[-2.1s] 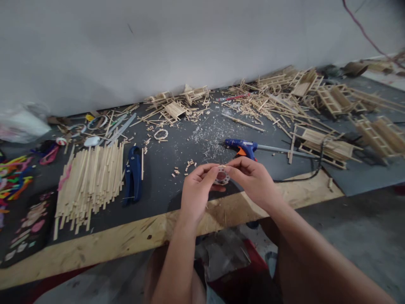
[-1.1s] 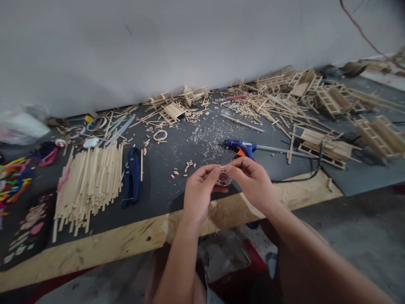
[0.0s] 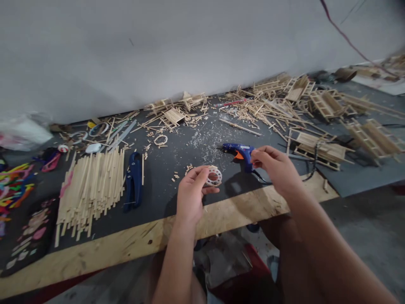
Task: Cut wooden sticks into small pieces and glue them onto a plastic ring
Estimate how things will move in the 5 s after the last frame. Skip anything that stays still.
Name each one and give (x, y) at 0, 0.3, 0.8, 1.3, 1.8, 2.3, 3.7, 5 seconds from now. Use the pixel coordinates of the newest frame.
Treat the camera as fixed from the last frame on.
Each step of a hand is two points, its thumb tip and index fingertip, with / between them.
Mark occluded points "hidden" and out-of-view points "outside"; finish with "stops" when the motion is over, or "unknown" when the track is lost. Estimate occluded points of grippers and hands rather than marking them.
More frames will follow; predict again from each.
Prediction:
white plastic ring with holes: (213, 176) (211, 178) (206, 175) (206, 173) (207, 173) (206, 173) (207, 173) (177, 151)
blue hot glue gun: (242, 152) (242, 152) (253, 145) (249, 161) (245, 165) (246, 165) (252, 162) (241, 153)
left hand: (208, 170)/(211, 169) (206, 171)/(209, 170) (199, 169)/(203, 168) (199, 168)/(201, 168) (198, 168)/(203, 170) (198, 168)/(203, 170) (199, 168)/(202, 168) (172, 150)/(173, 150)
right hand: (253, 152)/(254, 158) (249, 159)/(256, 166) (245, 159)/(247, 156) (239, 171)/(237, 173) (232, 179)/(239, 180) (233, 179)/(238, 181) (238, 177)/(244, 176) (196, 186)/(190, 182)

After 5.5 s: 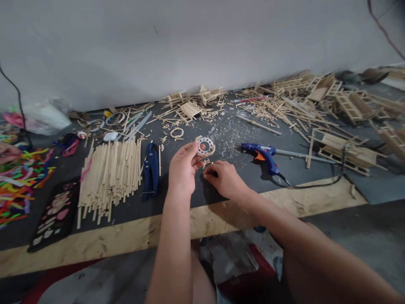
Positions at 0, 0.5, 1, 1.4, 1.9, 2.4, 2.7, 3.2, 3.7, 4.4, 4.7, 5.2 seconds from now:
white plastic ring with holes: (204, 146) (226, 164) (241, 172) stops
left hand: (199, 144)/(199, 145) (218, 159)/(220, 159) (235, 164)/(236, 166) (235, 165)/(235, 166) (236, 165)/(236, 167) (237, 164)/(236, 167) (237, 165)/(236, 166) (235, 164)/(232, 159) (233, 162)/(233, 158) (236, 162)/(237, 161) stops
right hand: (207, 176)/(205, 177) (240, 162)/(237, 160) (250, 161)/(246, 163) (250, 161)/(247, 165) (250, 163)/(246, 163) (249, 163)/(245, 163) (249, 163)/(245, 161) (246, 164)/(242, 165) (245, 168)/(240, 169) stops

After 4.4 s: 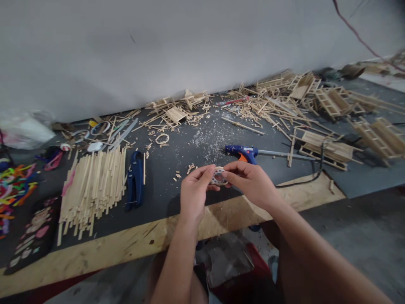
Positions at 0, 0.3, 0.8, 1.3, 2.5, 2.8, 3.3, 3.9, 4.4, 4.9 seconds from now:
white plastic ring with holes: (220, 177) (220, 176) (220, 176) (219, 175) (222, 178) (217, 175) (218, 171) (213, 167) (213, 164) (211, 167)
blue hot glue gun: (244, 152) (244, 152) (244, 152) (244, 152) (244, 152) (244, 152) (244, 152) (244, 152) (243, 147) (258, 156)
left hand: (213, 168)/(216, 167) (213, 168)/(215, 167) (214, 169)/(216, 167) (212, 169)/(214, 166) (217, 170)/(218, 168) (211, 167)/(213, 164) (211, 166)/(211, 160) (210, 165)/(212, 162) (209, 161)/(213, 160) (207, 163)/(211, 165)
right hand: (224, 174)/(221, 175) (224, 174)/(222, 176) (224, 174)/(221, 176) (223, 174)/(220, 173) (226, 171)/(224, 173) (223, 172)/(218, 169) (224, 168)/(220, 169) (262, 156)/(258, 158) (246, 163)/(243, 156) (246, 166)/(244, 168)

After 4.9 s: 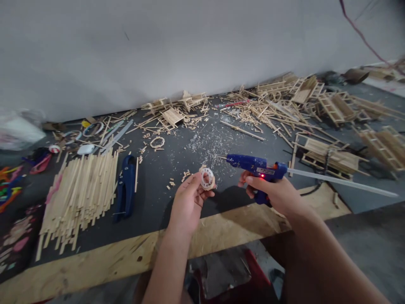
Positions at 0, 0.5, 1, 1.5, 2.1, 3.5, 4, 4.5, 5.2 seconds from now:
white plastic ring with holes: (207, 178) (208, 179) (208, 178) (208, 179) (208, 178) (175, 163) (175, 163) (175, 165) (176, 171)
blue hot glue gun: (258, 168) (253, 173) (251, 173) (250, 174) (262, 169) (242, 156) stops
left hand: (203, 174)/(208, 175) (205, 175)/(209, 175) (205, 174)/(208, 175) (204, 174)/(207, 175) (204, 174)/(207, 174) (171, 164)/(173, 163) (173, 165)/(174, 164) (171, 165)/(174, 166) (171, 171)/(175, 170)
right hand: (245, 178)/(243, 179) (238, 185)/(242, 189) (237, 186)/(240, 190) (237, 186)/(241, 192) (248, 183)/(257, 189) unknown

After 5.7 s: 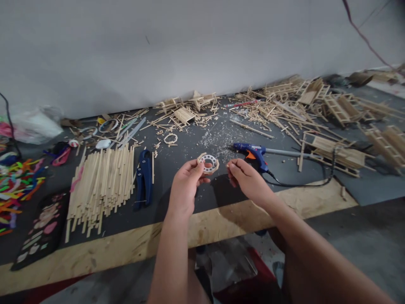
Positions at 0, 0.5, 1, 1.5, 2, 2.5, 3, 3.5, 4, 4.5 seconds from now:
white plastic ring with holes: (208, 164) (226, 167) (229, 176) (232, 176) (232, 174) (230, 170) (231, 173) (235, 174) stops
small cut wooden piece: (228, 164) (240, 159) (236, 165) (235, 166) (234, 165) hidden hidden hidden hidden hidden
left hand: (205, 164)/(206, 162) (226, 167)/(225, 163) (226, 168)/(230, 169) (228, 169)/(232, 171) (229, 169)/(231, 169) (227, 168)/(229, 167) (229, 168)/(231, 168) (232, 169)/(232, 164) (232, 167)/(234, 166) (233, 168)/(235, 166)
right hand: (230, 164)/(227, 169) (244, 159)/(240, 164) (240, 163)/(236, 171) (239, 163)/(234, 171) (238, 163)/(235, 171) (235, 169)/(233, 167) (236, 170)/(233, 169) (238, 167)/(235, 168) stops

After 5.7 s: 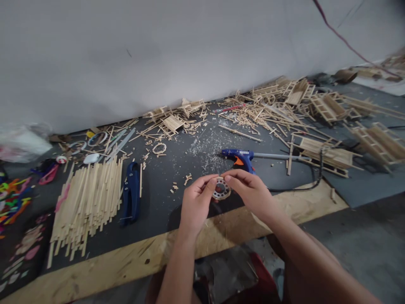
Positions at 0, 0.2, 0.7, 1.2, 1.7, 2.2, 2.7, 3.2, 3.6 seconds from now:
white plastic ring with holes: (220, 188) (221, 189) (222, 191) (219, 187) (219, 180) (221, 182) (219, 181) (223, 185) (229, 179)
left hand: (216, 179)/(219, 176) (217, 181)/(220, 177) (219, 182)/(222, 179) (214, 179)/(217, 176) (210, 177)/(214, 173) (211, 179)/(210, 172) (204, 177)/(208, 169) (221, 183)/(224, 175) (223, 179)/(225, 176)
right hand: (225, 178)/(221, 180) (226, 177)/(221, 180) (227, 178)/(226, 182) (231, 173)/(232, 177) (224, 183)/(226, 181) (226, 185)/(227, 181) (228, 185)/(229, 181) (233, 185)/(231, 184) (238, 176)/(237, 179)

